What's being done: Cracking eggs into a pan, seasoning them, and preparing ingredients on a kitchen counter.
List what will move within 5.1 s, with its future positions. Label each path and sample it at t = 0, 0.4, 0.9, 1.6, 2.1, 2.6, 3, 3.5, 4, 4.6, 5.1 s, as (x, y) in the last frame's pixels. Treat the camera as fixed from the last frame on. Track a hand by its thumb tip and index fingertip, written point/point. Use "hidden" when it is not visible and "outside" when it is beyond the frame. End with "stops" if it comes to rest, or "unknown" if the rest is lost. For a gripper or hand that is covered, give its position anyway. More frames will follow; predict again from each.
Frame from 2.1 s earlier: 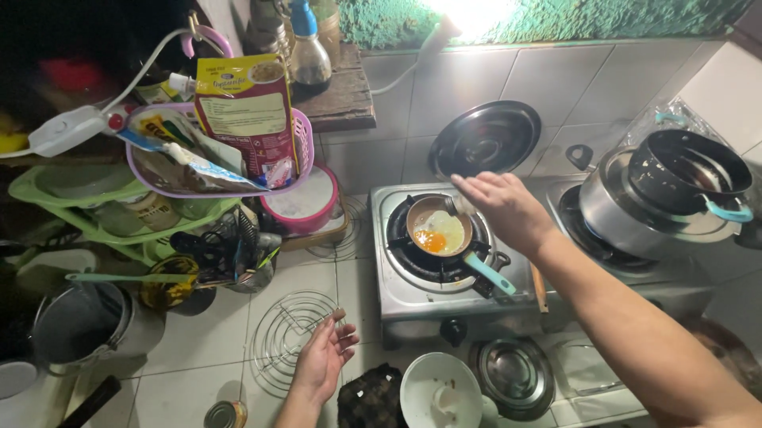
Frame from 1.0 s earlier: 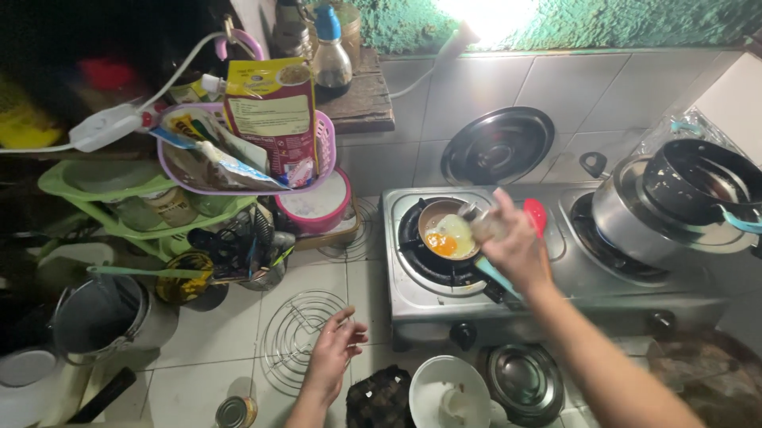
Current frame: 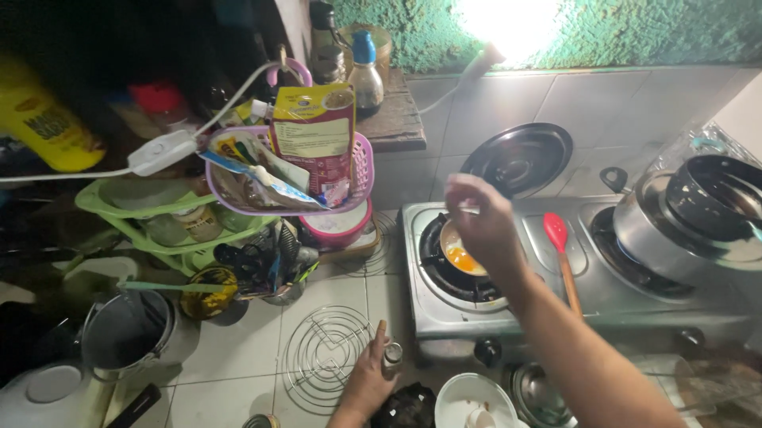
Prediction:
small glass spice shaker: (391, 359) (412, 350) stops
red-capped shaker: (164, 109) (164, 109) (170, 128) (176, 245) (480, 303) (575, 239) (562, 215) (559, 199) (503, 324) (467, 373) (448, 323)
blue-lidded seasoning jar: (119, 117) (119, 117) (119, 117) (119, 117) (119, 117) (119, 117) (119, 117) (119, 117) (119, 117) (119, 117) (256, 84)
left hand: (397, 373)/(378, 320) (330, 335)/(319, 318) (198, 145)/(114, 121) (208, 254)/(106, 253) (462, 330)/(424, 275) (444, 327)/(421, 287) (434, 324)/(410, 289) (429, 327)/(406, 291) (396, 321)/(372, 289) (259, 203)/(206, 176) (260, 101)/(186, 74)
right hand: (449, 206)/(451, 188) (408, 322)/(400, 309) (413, 344)/(406, 334) (406, 346)/(403, 335) (468, 312)/(479, 273) (550, 248)/(543, 224) (537, 229)/(526, 209) (534, 217)/(531, 198) (486, 316)/(471, 285) (453, 385)/(447, 345) (456, 359)/(469, 322)

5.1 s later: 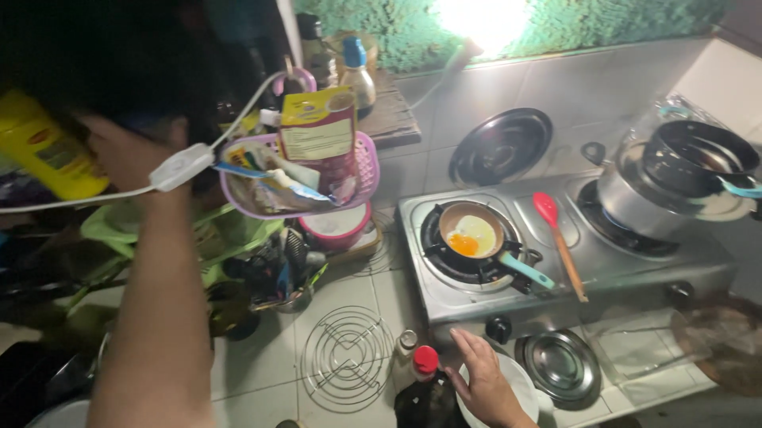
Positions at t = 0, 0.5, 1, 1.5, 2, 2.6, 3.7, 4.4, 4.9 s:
blue-lidded seasoning jar: (149, 128) (142, 129) (73, 147) (159, 271) (394, 350) (400, 348) (404, 339) stops
yellow Magic Sarap bottle: (50, 149) (50, 149) (50, 149) (50, 149) (50, 149) hidden (283, 344) (328, 373) (305, 365)
left hand: (179, 130)/(75, 117) (170, 131)/(66, 111) (131, 160)/outside (217, 275)/(61, 329) (416, 379)/(370, 343) (197, 332)/(146, 312) (262, 328)/(218, 326) (341, 343)/(319, 305) (364, 329)/(352, 296)
right hand: (450, 371)/(457, 331) (446, 371)/(449, 332) (458, 358)/(457, 319) (453, 355)/(452, 319) (403, 397)/(389, 309) (406, 381)/(394, 310) (411, 372)/(402, 300) (407, 365)/(404, 298) (413, 371)/(409, 302)

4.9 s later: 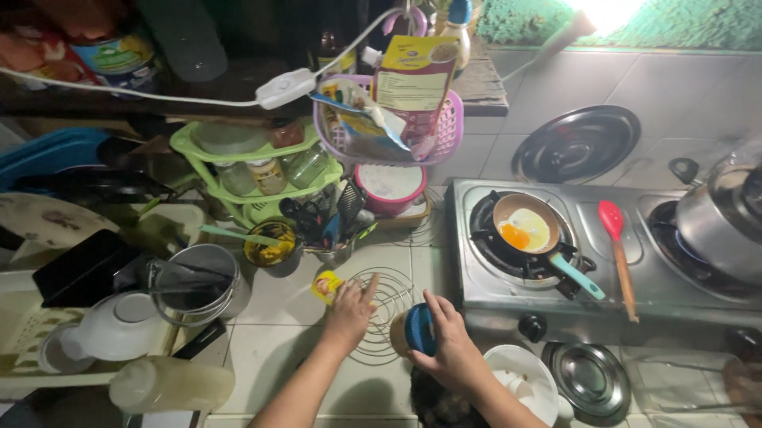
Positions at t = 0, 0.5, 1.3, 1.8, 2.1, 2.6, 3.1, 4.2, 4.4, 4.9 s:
blue-lidded seasoning jar: (414, 331) (424, 322) (424, 327) (430, 313) (426, 317) (421, 314) (423, 314) (412, 317) (412, 317) (425, 313)
yellow Magic Sarap bottle: (333, 290) (349, 313) stops
left hand: (376, 308)/(375, 273) (377, 316)/(364, 277) (389, 300)/(420, 287) (397, 299)/(410, 277) (396, 309)/(399, 287) (395, 311)/(396, 288) (399, 307)/(393, 293) (375, 306)/(387, 293) (375, 307)/(385, 292) (389, 301)/(390, 282)
right hand: (413, 354)/(429, 290) (420, 341)/(437, 282) (445, 308)/(439, 275) (442, 329)/(444, 321) (430, 343)/(435, 336) (424, 336)/(424, 335) (427, 334)/(427, 333) (519, 220)/(510, 196) (509, 223)/(503, 200) (462, 307)/(456, 300)

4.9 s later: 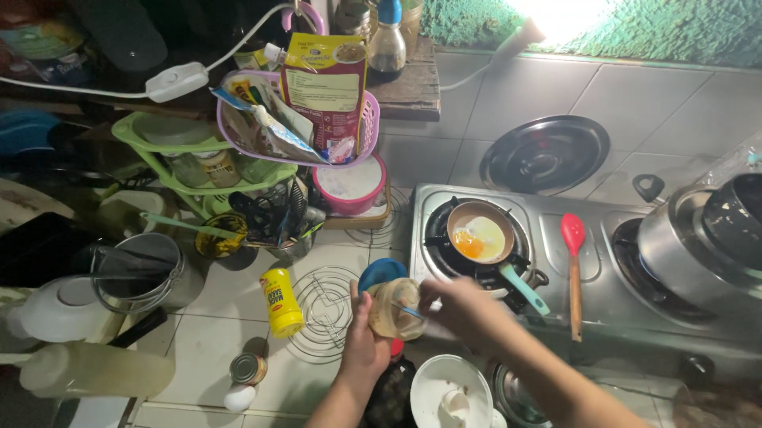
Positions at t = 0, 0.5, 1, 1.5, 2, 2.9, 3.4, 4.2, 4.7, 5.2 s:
blue-lidded seasoning jar: (396, 309) (395, 308) (393, 306) (384, 312) (381, 313) (397, 351) (394, 340) (386, 333) (417, 262) (421, 266)
yellow Magic Sarap bottle: (281, 302) (281, 302) (281, 302) (281, 302) (281, 302) (281, 302) (281, 302) (281, 302) (297, 306) (324, 299)
left hand: (361, 295)/(365, 276) (366, 302)/(359, 285) (363, 301)/(362, 288) (349, 299)/(359, 287) (347, 299)/(360, 287) (370, 312)/(411, 321) (364, 311)/(403, 311) (361, 309)/(384, 302) (340, 295)/(339, 258) (322, 311)/(355, 280)
right hand: (432, 306)/(426, 299) (391, 329)/(391, 323) (387, 331)/(390, 327) (481, 225)/(488, 217) (514, 209)/(515, 198) (427, 325)/(392, 290) (415, 334)/(391, 283) (385, 371)/(367, 312) (401, 281)/(416, 234) (428, 262)/(439, 239)

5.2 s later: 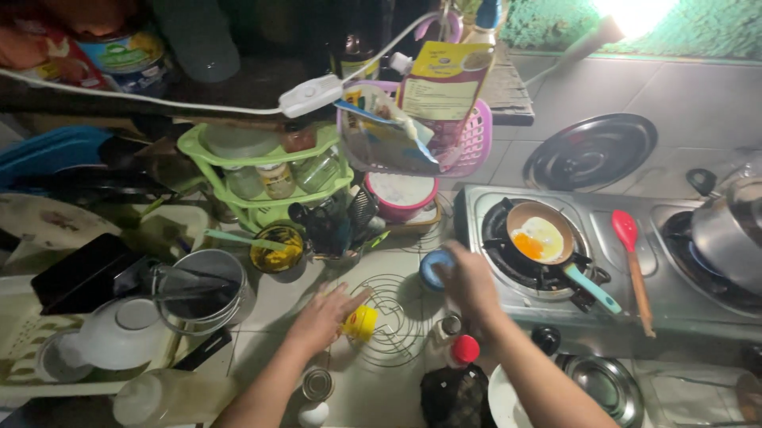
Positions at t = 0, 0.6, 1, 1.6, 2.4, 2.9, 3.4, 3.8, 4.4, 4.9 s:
yellow Magic Sarap bottle: (355, 320) (472, 319) (557, 344) (691, 382) (693, 260) (608, 234) (591, 230) (588, 236) (582, 232) (405, 318)
left hand: (337, 323)/(368, 290) (448, 334)/(406, 274) (498, 340)/(464, 291) (554, 383)/(510, 286) (498, 340)/(467, 279) (397, 303)/(382, 278) (391, 303)/(377, 279) (393, 303)/(379, 277) (391, 306)/(376, 281) (419, 351)/(380, 279)
right hand: (442, 266)/(451, 242) (427, 336)/(452, 268) (469, 343)/(523, 269) (549, 380)/(569, 281) (624, 264)/(693, 222) (570, 247)/(607, 198) (569, 243)/(600, 195) (568, 252)/(596, 203) (555, 249)/(597, 202) (399, 338)/(406, 268)

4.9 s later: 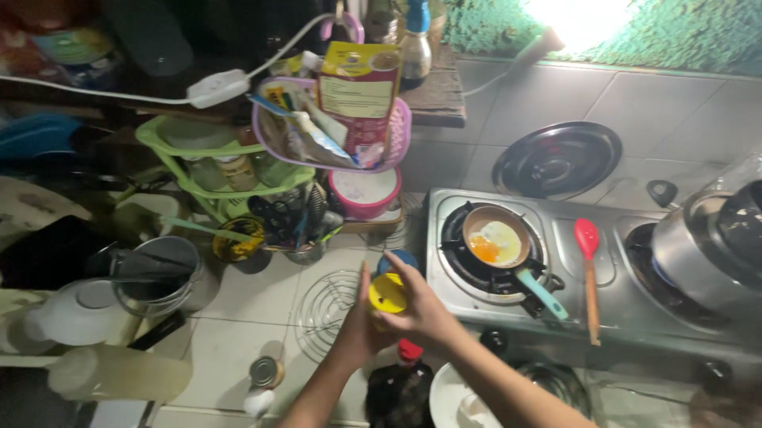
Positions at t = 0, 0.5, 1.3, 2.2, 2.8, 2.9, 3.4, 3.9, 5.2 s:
yellow Magic Sarap bottle: (387, 296) (250, 296) (366, 329) (366, 329) hidden hidden hidden hidden hidden
left hand: (403, 332)/(368, 264) (272, 300)/(229, 279) (366, 355)/(328, 342) outside outside outside outside unknown
right hand: (384, 317)/(392, 252) (348, 342)/(362, 300) outside outside outside outside unknown

